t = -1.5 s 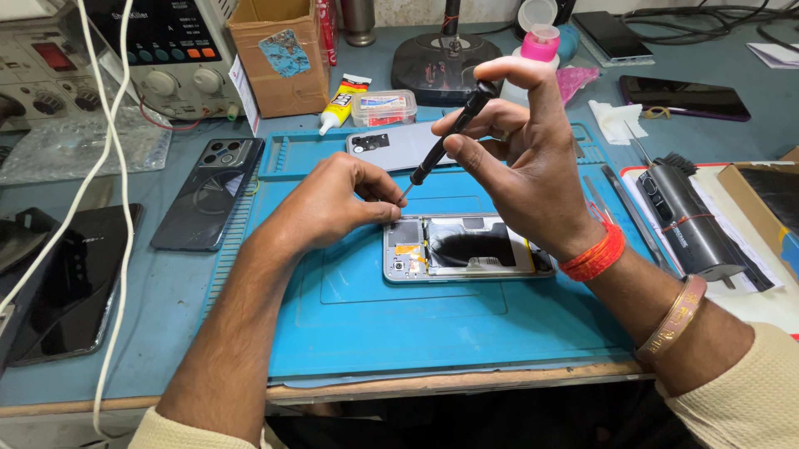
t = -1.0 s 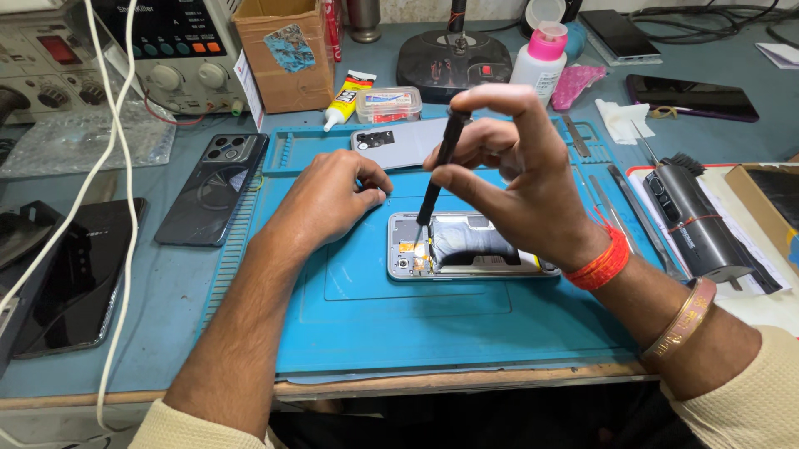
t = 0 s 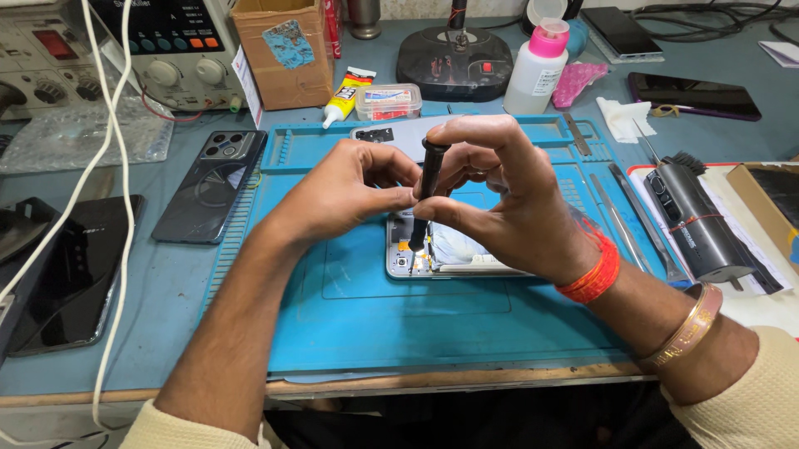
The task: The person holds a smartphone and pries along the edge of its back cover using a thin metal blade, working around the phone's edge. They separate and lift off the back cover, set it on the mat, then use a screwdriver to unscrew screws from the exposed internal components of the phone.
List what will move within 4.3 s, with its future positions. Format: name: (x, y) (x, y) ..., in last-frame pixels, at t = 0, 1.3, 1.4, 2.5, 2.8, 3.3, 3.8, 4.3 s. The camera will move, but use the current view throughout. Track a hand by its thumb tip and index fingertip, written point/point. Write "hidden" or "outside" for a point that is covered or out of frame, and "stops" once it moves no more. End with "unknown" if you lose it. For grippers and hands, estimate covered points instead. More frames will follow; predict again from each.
black precision screwdriver: (424, 197) (416, 202) (410, 203) (419, 202) (417, 201) (411, 199) (413, 200) (454, 134)
left hand: (416, 199)/(422, 190) (402, 251)/(439, 154) (406, 248)/(444, 158) (406, 240)/(441, 154) (418, 241)/(452, 153) (418, 253)/(447, 165) (394, 238)/(431, 154) (374, 174)/(387, 163)
right hand: (418, 217)/(439, 137) (410, 226)/(418, 136) (422, 226)/(418, 144) (412, 215)/(423, 133) (411, 224)/(420, 138) (407, 228)/(412, 138) (415, 226)/(421, 139) (453, 148)/(510, 71)

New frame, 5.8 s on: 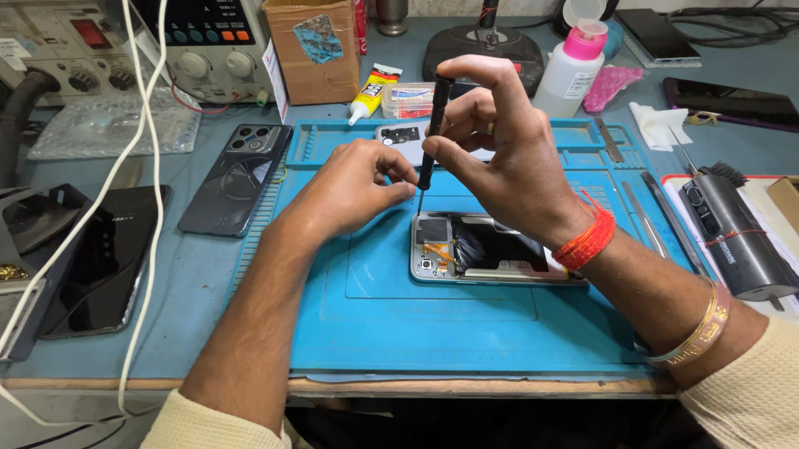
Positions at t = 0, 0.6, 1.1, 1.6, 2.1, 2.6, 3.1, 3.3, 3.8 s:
left hand: (410, 194)/(411, 184) (416, 184)/(419, 133) (427, 182)/(431, 117) (437, 188)/(424, 109) (440, 200)/(439, 117) (426, 196)/(431, 124) (420, 197)/(428, 129) stops
right hand: (431, 145)/(448, 68) (418, 149)/(422, 73) (424, 153)/(429, 73) (413, 164)/(431, 81) (418, 160)/(434, 76) (417, 159)/(436, 74) (418, 160)/(429, 76) (413, 169)/(431, 80) (424, 160)/(433, 73)

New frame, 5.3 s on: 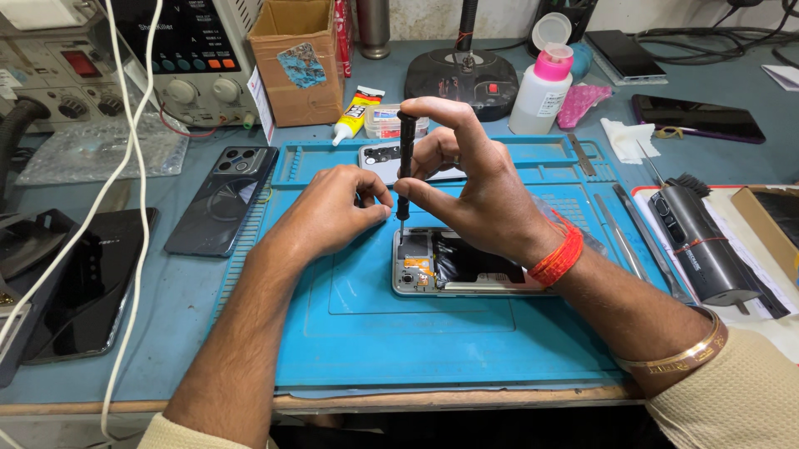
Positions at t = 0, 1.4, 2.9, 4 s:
left hand: (387, 214)/(383, 206) (417, 219)/(419, 152) (402, 226)/(410, 154) (403, 249)/(411, 194)

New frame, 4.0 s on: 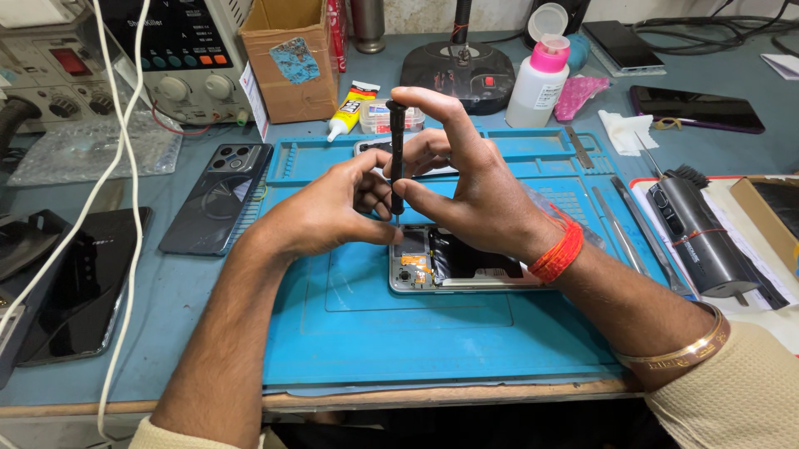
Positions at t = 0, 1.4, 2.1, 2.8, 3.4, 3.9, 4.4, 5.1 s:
black precision screwdriver: (397, 166) (401, 175) (399, 182) (404, 181) stops
left hand: (401, 245)/(408, 189) (379, 199)/(387, 170) (400, 185)/(406, 154) (396, 212)/(396, 152) (411, 224)/(400, 144) (411, 220)/(412, 150) (413, 221)/(410, 149) (396, 228)/(409, 156)
right hand: (402, 187)/(399, 91) (398, 196)/(400, 100) (396, 201)/(395, 118) (393, 203)/(395, 121) (401, 202)/(393, 123) (392, 196)/(396, 115) (391, 199)/(393, 110) (408, 200)/(398, 109)

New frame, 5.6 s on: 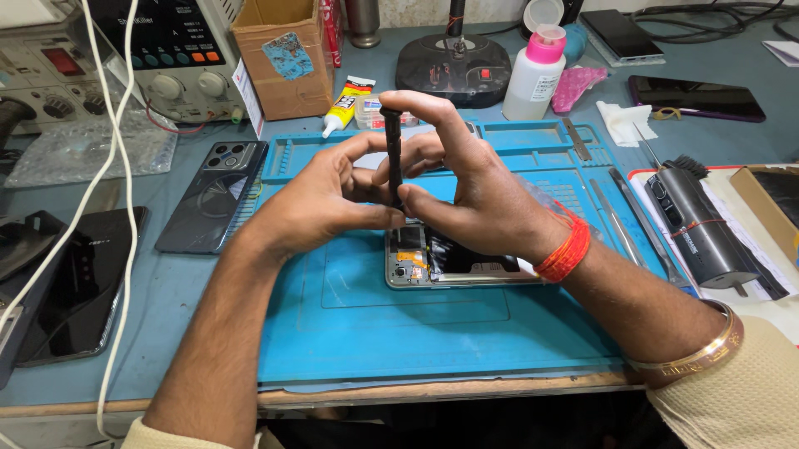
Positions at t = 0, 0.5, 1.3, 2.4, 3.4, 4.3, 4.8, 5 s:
black precision screwdriver: (395, 170) (394, 170) (408, 143) (395, 179) (386, 186) (384, 178) stops
left hand: (398, 225)/(412, 152) (396, 247)/(406, 184) (390, 235)/(394, 222) (390, 204)/(386, 211) (374, 214)/(384, 151) (382, 225)/(395, 150) (390, 225)/(401, 148) (396, 236)/(411, 144)
right hand: (404, 197)/(391, 104) (401, 198)/(386, 93) (405, 169)/(433, 70) (394, 195)/(396, 105) (379, 208)/(382, 122) (387, 198)/(376, 109) (388, 202)/(383, 108) (382, 203)/(380, 114)

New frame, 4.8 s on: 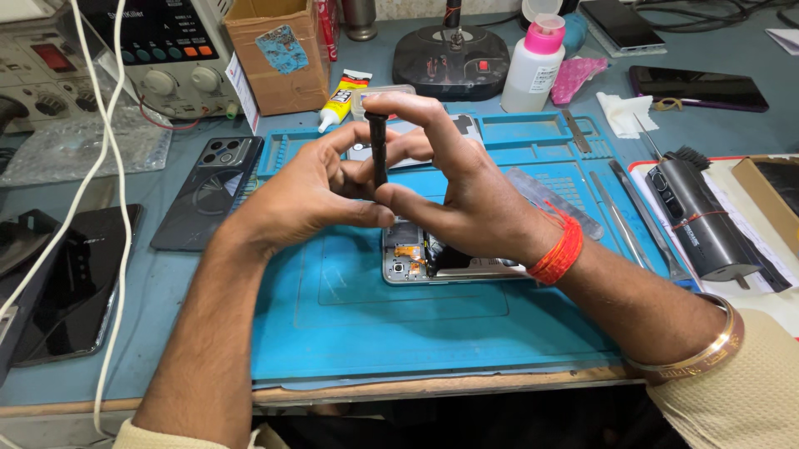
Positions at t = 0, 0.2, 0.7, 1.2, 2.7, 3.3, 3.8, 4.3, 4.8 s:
black precision screwdriver: (381, 173) (382, 174) (382, 172) (380, 174) (397, 148) (384, 201) (381, 205) (377, 218) (375, 222)
left hand: (388, 220)/(398, 142) (394, 232)/(408, 138) (387, 236)/(406, 148) (394, 230)/(403, 141) (381, 243)/(386, 234) (364, 200)/(367, 183) (362, 197)/(368, 181) (367, 182)/(388, 153) (365, 245)/(396, 149)
right hand: (386, 197)/(379, 102) (380, 198)/(376, 107) (387, 194)/(373, 99) (387, 199)/(375, 105) (397, 177)/(415, 64) (381, 223)/(371, 130) (377, 227)/(368, 139) (372, 243)/(365, 162) (374, 242)/(364, 173)

